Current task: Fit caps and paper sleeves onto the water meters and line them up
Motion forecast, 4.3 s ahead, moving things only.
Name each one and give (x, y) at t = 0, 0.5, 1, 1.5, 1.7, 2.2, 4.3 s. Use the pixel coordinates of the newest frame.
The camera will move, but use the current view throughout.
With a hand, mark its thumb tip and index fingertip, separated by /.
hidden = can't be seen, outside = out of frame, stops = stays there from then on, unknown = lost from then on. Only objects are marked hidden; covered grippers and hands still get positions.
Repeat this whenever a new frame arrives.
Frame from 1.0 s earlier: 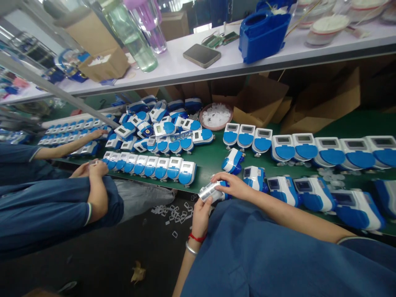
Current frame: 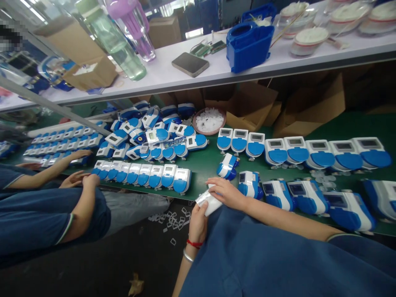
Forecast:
stack of white paper labels: (209, 201) (209, 201) (209, 200) (208, 199) (208, 198) (193, 179) hidden
left hand: (207, 201)/(207, 193) (207, 200)/(207, 195) (208, 199)/(207, 194) (207, 198)/(206, 194) (206, 197)/(205, 193) (191, 177)/(192, 174) (218, 189)/(213, 179)
right hand: (212, 195)/(208, 195) (234, 156)/(234, 158) (232, 156)/(231, 157) (231, 156)/(231, 157) (231, 156)/(230, 157) (239, 160)/(243, 151) (259, 204)/(265, 191)

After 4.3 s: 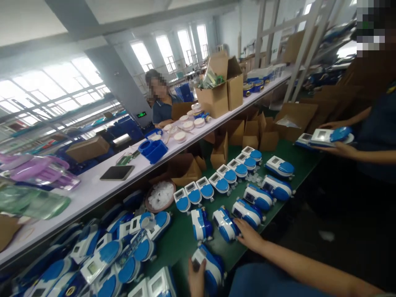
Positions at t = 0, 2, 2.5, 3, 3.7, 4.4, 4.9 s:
blue and white water meter: (209, 266) hidden hidden hidden (185, 274) stops
blue and white water meter: (201, 224) (197, 222) (208, 235) (223, 252) stops
blue and white water meter: (225, 224) (204, 261) stops
blue and white water meter: (249, 213) (249, 213) (249, 213) (249, 213) (247, 217) (236, 236) (236, 236)
blue and white water meter: (259, 198) (259, 198) (259, 198) (259, 198) (259, 198) (259, 198) (253, 215)
right hand: (239, 239)/(234, 223) (192, 227)/(199, 213) unknown

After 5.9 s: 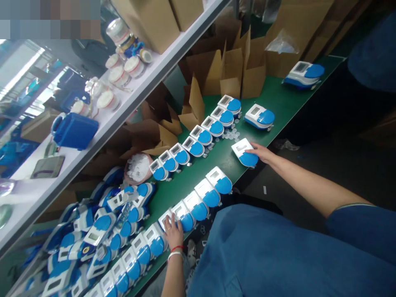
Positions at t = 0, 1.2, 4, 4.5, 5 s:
blue and white water meter: (170, 224) (170, 224) hidden (239, 147) (234, 153)
blue and white water meter: (196, 206) (196, 206) (244, 154) (260, 131) (263, 126)
blue and white water meter: (184, 216) (184, 216) (236, 161) (252, 136) (251, 137)
blue and white water meter: (208, 194) (208, 194) (258, 136) (272, 114) (273, 110)
blue and white water meter: (220, 181) (220, 181) (265, 128) (282, 98) (281, 99)
blue and white water meter: (246, 153) (229, 171) (274, 119) (293, 83) (290, 86)
blue and white water meter: (260, 117) (258, 117) (289, 100) (296, 85) (303, 72)
right hand: (245, 152)/(245, 144) (260, 112)/(266, 106) (287, 86)/(283, 91) unknown

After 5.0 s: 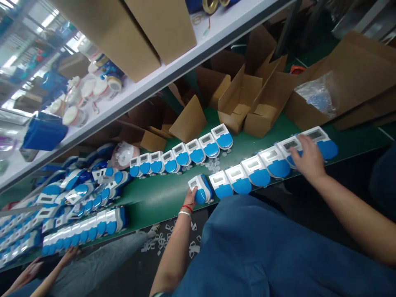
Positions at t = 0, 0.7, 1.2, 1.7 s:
blue and white water meter: (239, 180) (238, 178) (238, 179) (249, 180)
left hand: (197, 186)/(196, 184) (203, 190)/(198, 183) (206, 189)/(201, 184) unknown
right hand: (291, 151)/(296, 139) (234, 194)/(228, 183) (246, 196)/(238, 187) (260, 189)/(255, 177)

